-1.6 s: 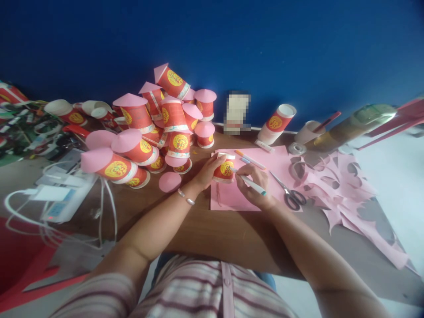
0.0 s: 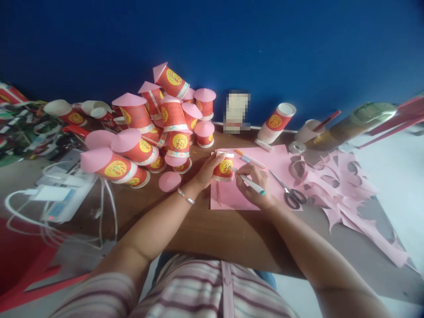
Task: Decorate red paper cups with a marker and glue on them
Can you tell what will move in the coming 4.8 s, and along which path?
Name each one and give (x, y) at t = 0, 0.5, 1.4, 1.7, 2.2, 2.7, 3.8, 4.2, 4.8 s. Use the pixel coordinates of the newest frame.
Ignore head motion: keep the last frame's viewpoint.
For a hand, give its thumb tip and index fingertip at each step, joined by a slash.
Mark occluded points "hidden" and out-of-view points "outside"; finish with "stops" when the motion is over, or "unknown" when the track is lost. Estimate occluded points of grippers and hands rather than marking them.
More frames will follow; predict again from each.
left hand: (226, 153)/(229, 158) (225, 152)/(227, 156) (225, 153)/(229, 157) (226, 153)/(229, 157) (228, 155)/(231, 158) (227, 155)/(232, 157) (229, 156)/(231, 158) (228, 154)/(230, 158) (218, 148)/(226, 147)

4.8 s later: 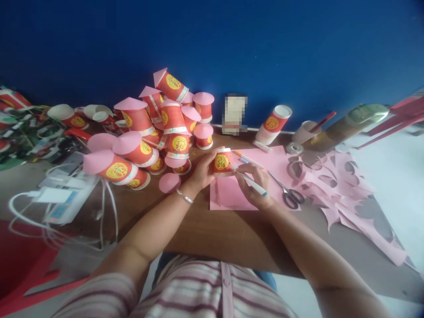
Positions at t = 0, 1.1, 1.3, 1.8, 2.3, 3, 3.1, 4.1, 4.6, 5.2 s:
left hand: (216, 150)/(224, 148) (227, 161)/(225, 147) (223, 159)/(222, 146) (225, 160)/(228, 151) (220, 152)/(227, 154) (224, 155)/(228, 155) stops

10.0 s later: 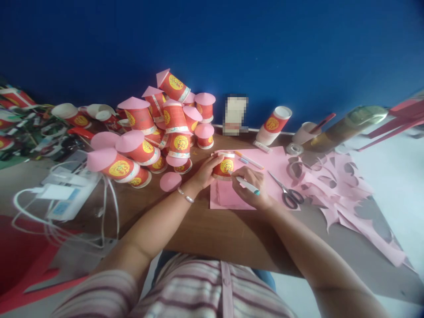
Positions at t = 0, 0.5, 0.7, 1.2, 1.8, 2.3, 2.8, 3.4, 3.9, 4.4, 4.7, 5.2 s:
left hand: (224, 155)/(228, 155) (226, 156)/(230, 156) (224, 155)/(228, 157) (219, 151)/(225, 155) (218, 150)/(223, 151) (216, 150)/(224, 151) (219, 152)/(225, 152) (219, 154)/(223, 151) (215, 154)/(216, 152) (217, 153)/(216, 156) (217, 152)/(218, 156) (219, 153)/(220, 157)
right hand: (236, 176)/(233, 179) (235, 175)/(233, 178) (238, 174)/(236, 176) (237, 174)/(236, 177) (235, 177)/(234, 177) (230, 182)/(228, 180) (229, 182)/(228, 180) (229, 181)/(228, 180) (232, 178)/(230, 176) stops

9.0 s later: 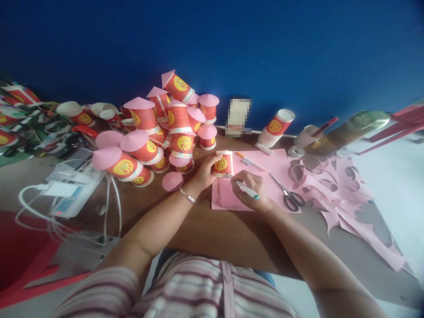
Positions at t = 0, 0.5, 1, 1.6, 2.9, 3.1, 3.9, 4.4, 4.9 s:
right hand: (235, 180)/(234, 184) (236, 180)/(233, 183) (238, 178)/(235, 182) (238, 179)/(237, 183) (237, 178)/(237, 179) (237, 177)/(237, 175) (235, 178)/(235, 177) (234, 183)/(232, 183) (233, 183)/(231, 183)

